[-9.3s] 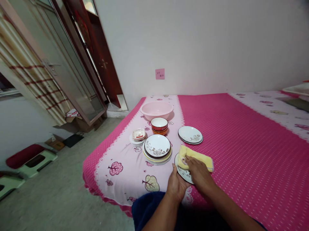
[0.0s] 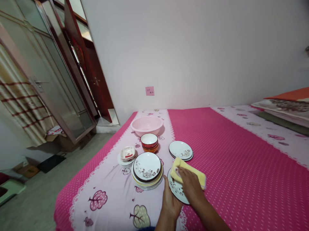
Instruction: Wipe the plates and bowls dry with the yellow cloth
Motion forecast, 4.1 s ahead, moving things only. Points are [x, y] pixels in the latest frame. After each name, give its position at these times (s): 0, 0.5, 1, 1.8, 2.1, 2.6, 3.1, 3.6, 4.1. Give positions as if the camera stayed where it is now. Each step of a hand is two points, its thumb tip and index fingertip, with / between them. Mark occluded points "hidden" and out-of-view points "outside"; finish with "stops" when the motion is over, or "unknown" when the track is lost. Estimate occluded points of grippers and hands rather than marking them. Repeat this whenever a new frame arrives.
yellow cloth: [189, 172] [198, 195] [193, 168] [204, 150] [200, 159] [200, 155] [199, 151] [194, 154] [193, 161]
white plate with brown flowers: [182, 185] [183, 183] [183, 185] [184, 159] [177, 159] [181, 164] [187, 169] [177, 160] [175, 158]
left hand: [167, 173]/[179, 170] [166, 174]/[182, 174] [169, 173]/[180, 169] [172, 147]/[178, 147] [165, 150]/[169, 147] [164, 149]/[173, 148] [169, 150]/[179, 151] [159, 149]/[164, 147] [162, 149]/[163, 146]
right hand: [186, 180]/[176, 168] [191, 198]/[182, 196] [188, 174]/[180, 164] [199, 151]/[195, 148] [198, 155]/[193, 150] [197, 151]/[191, 148] [196, 152]/[192, 148] [188, 151]/[186, 149] [185, 152]/[182, 153]

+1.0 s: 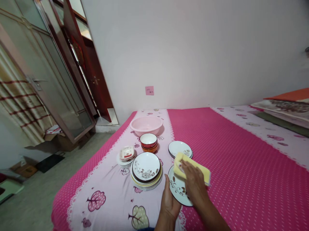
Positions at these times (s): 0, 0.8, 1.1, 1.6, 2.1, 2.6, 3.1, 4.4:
yellow cloth: [192, 168] [203, 150] [199, 160] [199, 155] [198, 151] [193, 154] [192, 162] [190, 182]
white plate with brown flowers: [182, 185] [184, 159] [177, 160] [180, 164] [187, 170] [176, 160] [175, 158] [175, 165]
left hand: [168, 174]/[179, 170] [171, 148]/[177, 148] [164, 150]/[168, 147] [163, 149]/[173, 148] [169, 150]/[178, 151] [158, 150]/[164, 147] [161, 149]/[162, 146] [164, 150]/[164, 148]
right hand: [187, 174]/[180, 164] [198, 151]/[194, 148] [198, 155]/[192, 150] [197, 152]/[190, 149] [195, 152]/[191, 149] [187, 151]/[186, 149] [184, 153]/[182, 153] [184, 160]/[178, 155]

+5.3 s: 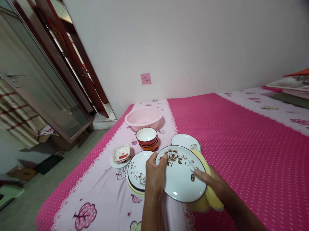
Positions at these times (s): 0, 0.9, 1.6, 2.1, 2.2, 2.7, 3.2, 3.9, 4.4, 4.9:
yellow cloth: [205, 192] [217, 202] [218, 192] [213, 190] [211, 191] [193, 194] [208, 189] [209, 160] [195, 173] [201, 173]
white plate with brown flowers: [181, 173] [187, 179] [190, 172] [185, 171] [184, 168] [180, 160] [182, 164] [185, 178] [169, 157] [177, 162]
left hand: [168, 153]/[165, 152] [177, 159]/[175, 161] [178, 163]/[177, 153] [168, 151]/[170, 151] [166, 150]/[167, 149] [162, 149]/[164, 150] [164, 149]/[165, 148] [170, 155]/[173, 159] [152, 150]/[153, 149] [155, 150]/[160, 155]
right hand: [192, 166]/[184, 165] [199, 166]/[186, 160] [204, 160]/[199, 156] [199, 161]/[194, 157] [199, 161]/[196, 157] [190, 168]/[179, 154] [201, 160]/[190, 159] [205, 155]/[195, 153] [190, 160]/[185, 154] [194, 160]/[191, 158]

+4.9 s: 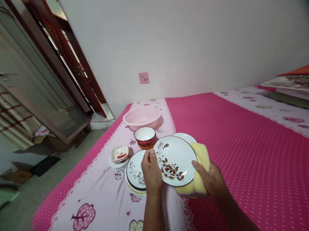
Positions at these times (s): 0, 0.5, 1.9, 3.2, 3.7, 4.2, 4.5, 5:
yellow cloth: [198, 170] [204, 158] [193, 188] [189, 158] [183, 157] [182, 161] [192, 153] [186, 155]
white plate with brown flowers: [175, 160] [189, 184] [176, 159] [177, 157] [168, 155] [173, 156] [182, 165] [168, 155]
left hand: [153, 149]/[158, 154] [171, 155]/[170, 167] [155, 148]/[159, 150] [174, 151]/[171, 139] [155, 148]/[165, 141] [159, 148]/[176, 147] [170, 151]/[180, 147] [151, 149]/[161, 142]
right hand: [192, 158]/[188, 156] [199, 157]/[190, 154] [189, 160]/[184, 159] [187, 168]/[188, 154] [184, 172]/[176, 155] [183, 177]/[168, 167] [190, 166]/[182, 153] [189, 165]/[182, 155]

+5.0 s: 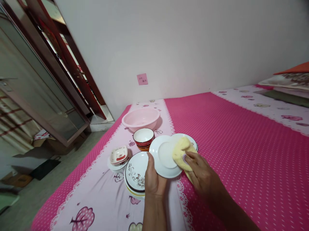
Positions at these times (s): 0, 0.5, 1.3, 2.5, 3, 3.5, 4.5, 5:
yellow cloth: [184, 156] [181, 165] [187, 156] [186, 157] [186, 163] [191, 156] [187, 165] [192, 157]
white plate with brown flowers: [167, 156] [174, 157] [172, 157] [173, 158] [177, 159] [182, 164] [177, 160] [181, 163]
left hand: [150, 150]/[159, 143] [158, 150]/[173, 151] [156, 151]/[165, 144] [157, 151]/[166, 144] [163, 152]/[175, 151] [168, 152]/[179, 147] [163, 151]/[177, 151] [168, 152]/[180, 147]
right hand: [188, 166]/[180, 156] [179, 181]/[164, 167] [187, 167]/[178, 155] [187, 169]/[177, 158] [183, 176]/[170, 165] [191, 169]/[180, 156] [182, 176]/[171, 165] [190, 169]/[180, 158]

